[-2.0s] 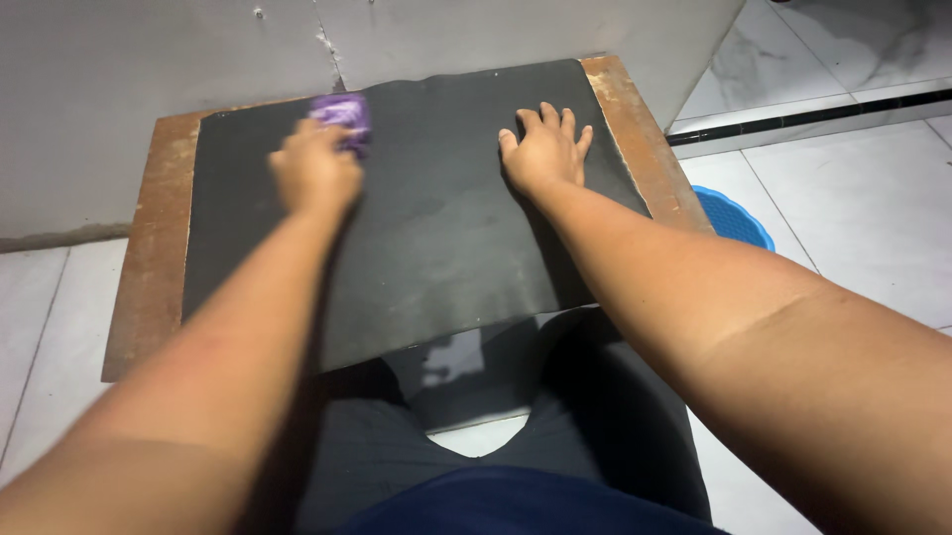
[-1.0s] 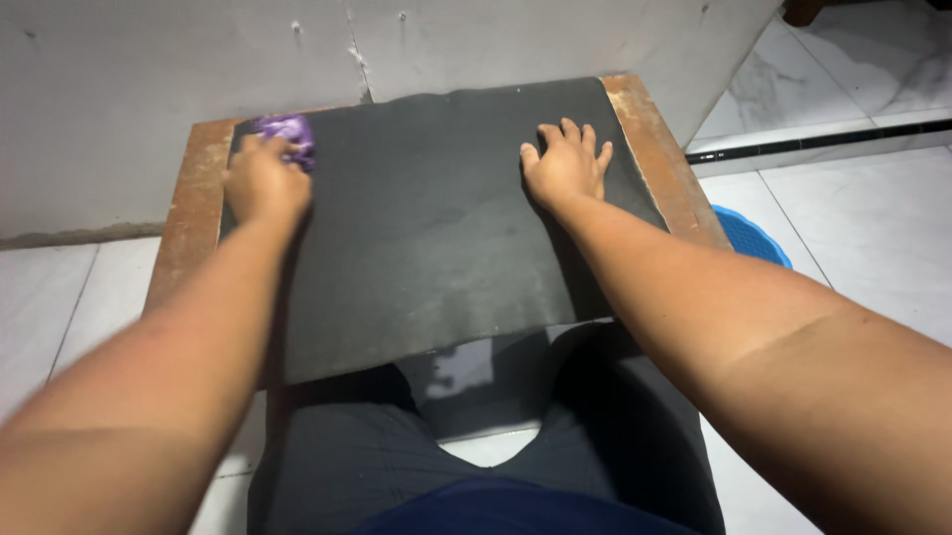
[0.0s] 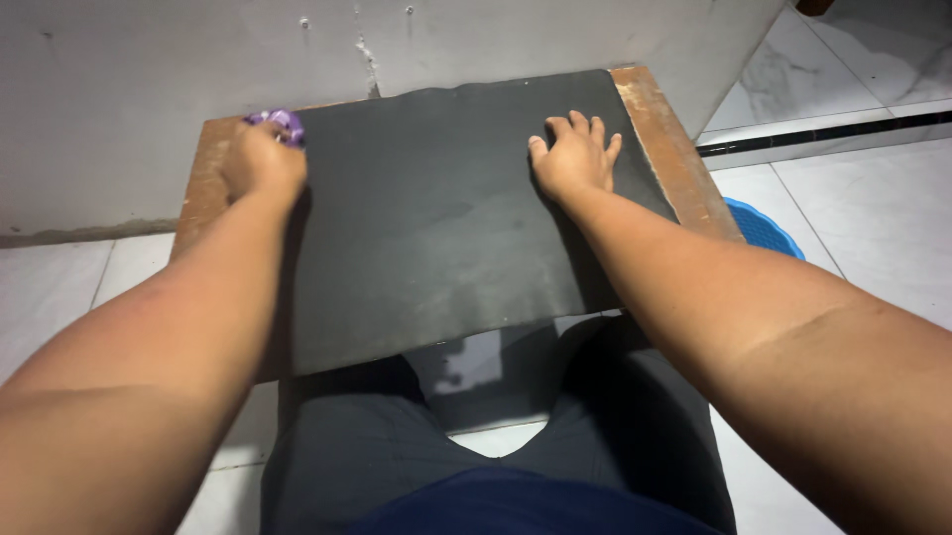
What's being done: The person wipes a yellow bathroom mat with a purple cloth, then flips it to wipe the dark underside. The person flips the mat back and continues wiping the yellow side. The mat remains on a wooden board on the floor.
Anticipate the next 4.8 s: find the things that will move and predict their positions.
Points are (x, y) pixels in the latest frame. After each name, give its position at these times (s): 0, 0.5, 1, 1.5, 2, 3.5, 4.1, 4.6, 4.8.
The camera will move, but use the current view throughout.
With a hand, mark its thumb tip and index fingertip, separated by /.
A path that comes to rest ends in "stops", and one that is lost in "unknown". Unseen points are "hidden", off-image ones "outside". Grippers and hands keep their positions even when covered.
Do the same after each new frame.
purple cloth: (277, 128) (455, 129) (381, 107) (418, 141) (529, 54) (511, 86) (390, 112) (372, 79) (301, 143)
left hand: (293, 140)/(283, 125) (464, 149)/(463, 139) (353, 137)/(335, 132) (338, 159)/(324, 148) (336, 165)/(326, 155) (329, 163)/(328, 158) (310, 170)/(303, 159) (310, 173)/(299, 159) (302, 174)/(293, 160)
right hand: (534, 143)/(552, 124) (531, 128)/(544, 106) (401, 144)/(390, 90) (424, 176)/(422, 149) (524, 78)/(533, 57) (519, 103)/(512, 85) (420, 130)/(399, 109) (403, 99)/(380, 75) (318, 166)/(300, 147)

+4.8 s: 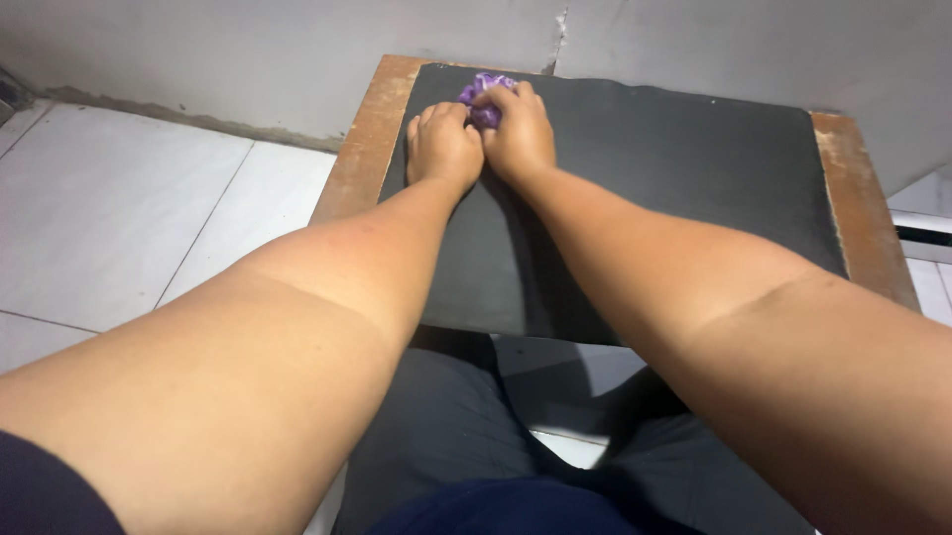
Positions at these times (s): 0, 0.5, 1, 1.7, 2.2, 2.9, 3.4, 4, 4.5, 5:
purple cloth: (486, 98) (713, 87) (526, 126) (502, 100) (705, 114) (557, 125) (672, 57) (667, 115) (560, 90) (685, 120)
right hand: (492, 125)/(485, 102) (701, 86)/(704, 66) (544, 159)/(532, 133) (527, 122)/(517, 95) (705, 142)/(704, 118) (567, 157)/(559, 138) (670, 88)/(676, 62) (671, 153)/(667, 129) (578, 116)/(572, 89) (684, 156)/(683, 131)

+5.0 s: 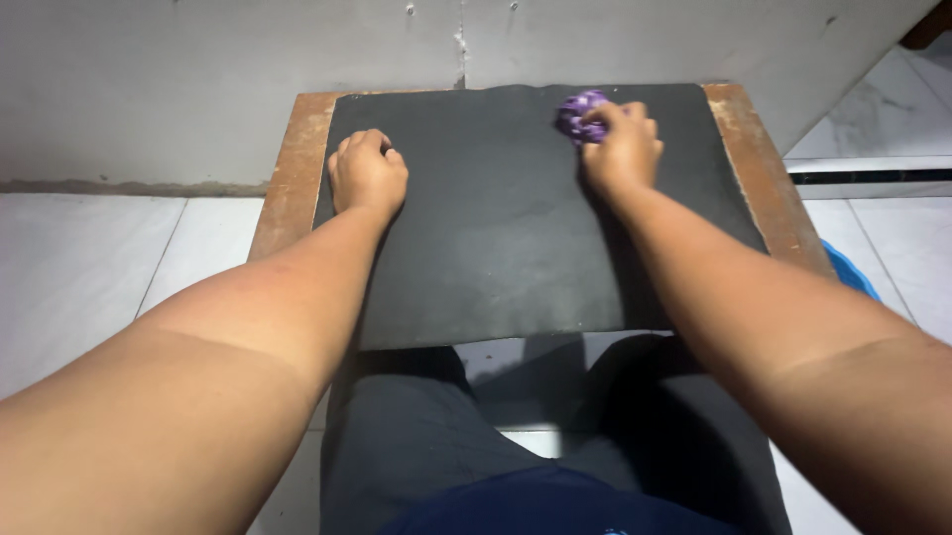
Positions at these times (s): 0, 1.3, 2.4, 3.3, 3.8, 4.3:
purple cloth: (585, 116) (497, 96) (440, 145) (519, 143) (543, 140) (542, 145)
left hand: (393, 156)/(389, 148) (393, 158)/(390, 153) (394, 155)/(390, 150) (397, 148)/(389, 147) (601, 133)/(571, 121) (560, 176)/(552, 138)
right hand: (592, 148)/(585, 126) (511, 121)/(508, 98) (463, 170)/(451, 144) (526, 165)/(536, 124) (610, 128)/(607, 112) (622, 154)/(637, 134)

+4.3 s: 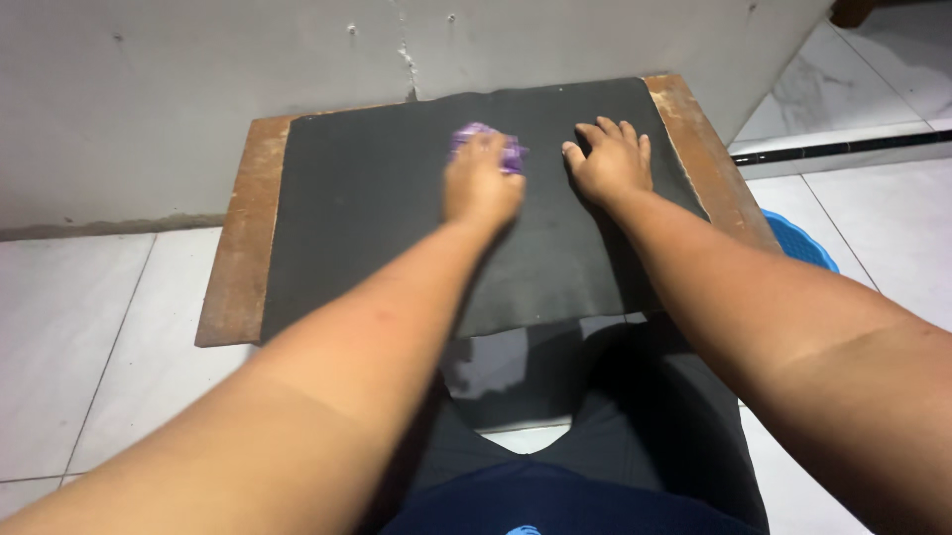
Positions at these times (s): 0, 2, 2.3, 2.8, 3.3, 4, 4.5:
purple cloth: (486, 147) (434, 51) (595, 81) (460, 92) (436, 47) (397, 131) (322, 145)
left hand: (507, 176)/(496, 140) (432, 65)/(427, 42) (618, 92)/(630, 76) (473, 100)/(468, 93) (422, 63)/(428, 36) (386, 150)/(392, 121) (316, 156)/(310, 135)
right hand: (567, 149)/(580, 128) (596, 146)/(596, 132) (600, 146)/(603, 130) (581, 143)/(593, 130) (578, 143)/(589, 129) (594, 148)/(608, 133) (597, 151)/(611, 136)

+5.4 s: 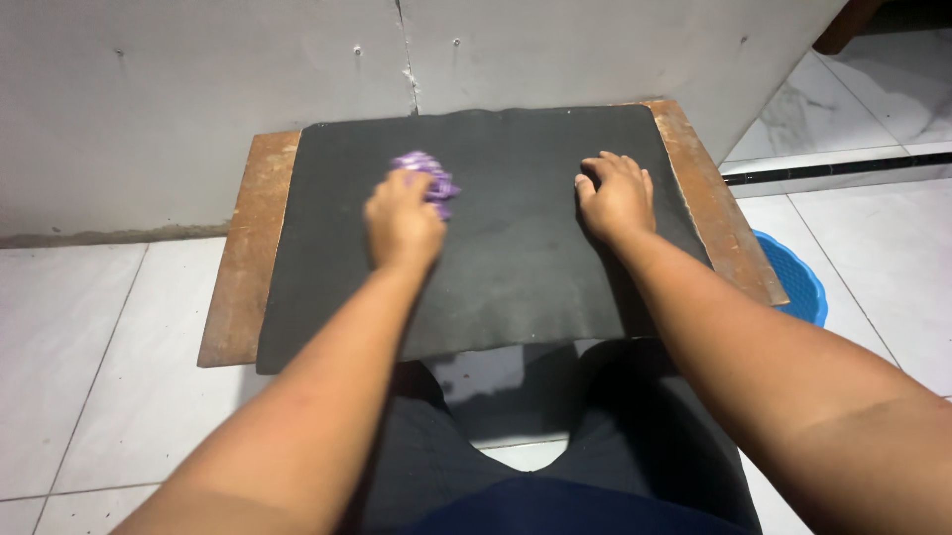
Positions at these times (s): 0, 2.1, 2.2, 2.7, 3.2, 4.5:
purple cloth: (425, 180) hidden (307, 72) (286, 165) (293, 152) (456, 134)
yellow bathroom mat with dark underside: (485, 226) (494, 166) (493, 215) (490, 228) (482, 219) (482, 219)
left hand: (424, 207)/(430, 182) (320, 112)/(328, 87) (330, 122)/(334, 97) (296, 166)/(273, 154) (309, 152)/(293, 149) (394, 153)/(366, 137)
right hand: (581, 178)/(586, 163) outside (648, 62)/(654, 58) (633, 125)/(636, 92) (594, 140)/(617, 92) (453, 172)/(447, 138)

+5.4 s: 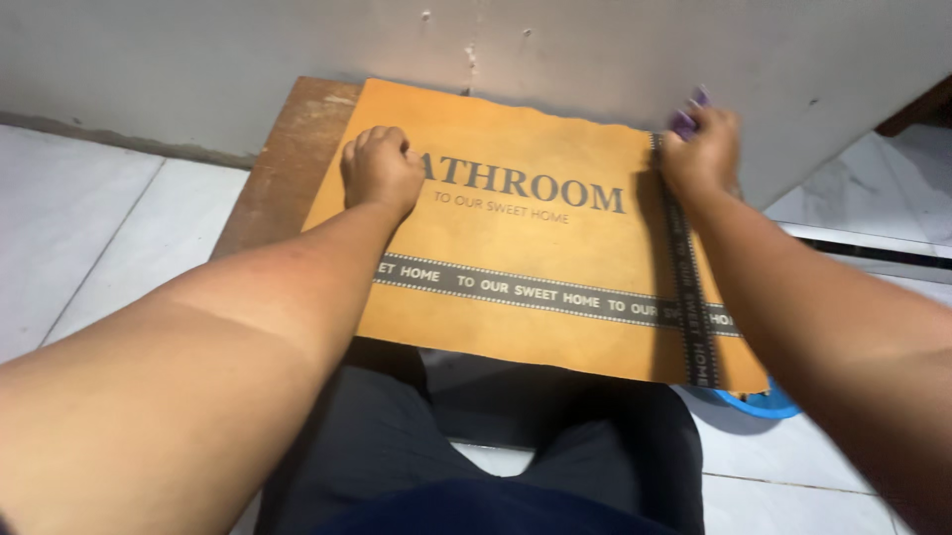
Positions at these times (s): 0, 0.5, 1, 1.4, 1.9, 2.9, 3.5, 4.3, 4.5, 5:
purple cloth: (690, 116) (599, 165) (624, 175) (620, 169) (597, 136) (542, 136) (623, 139) (518, 134) (535, 132) (530, 137)
left hand: (412, 151)/(408, 150) (413, 147)/(388, 130) (425, 153)/(391, 136) (398, 146)/(381, 134) (396, 139)/(372, 121) (363, 127)/(336, 110) (349, 123)/(352, 120) (507, 135)/(509, 94) (554, 153)/(542, 116) (523, 173)/(514, 124)
right hand: (673, 133)/(685, 114) (588, 195)/(597, 171) (615, 204)/(626, 182) (607, 196)/(617, 173) (582, 162)/(591, 139) (539, 163)/(539, 123) (614, 159)/(625, 132) (517, 134)/(526, 113) (544, 141)/(539, 133) (579, 156)/(579, 150)

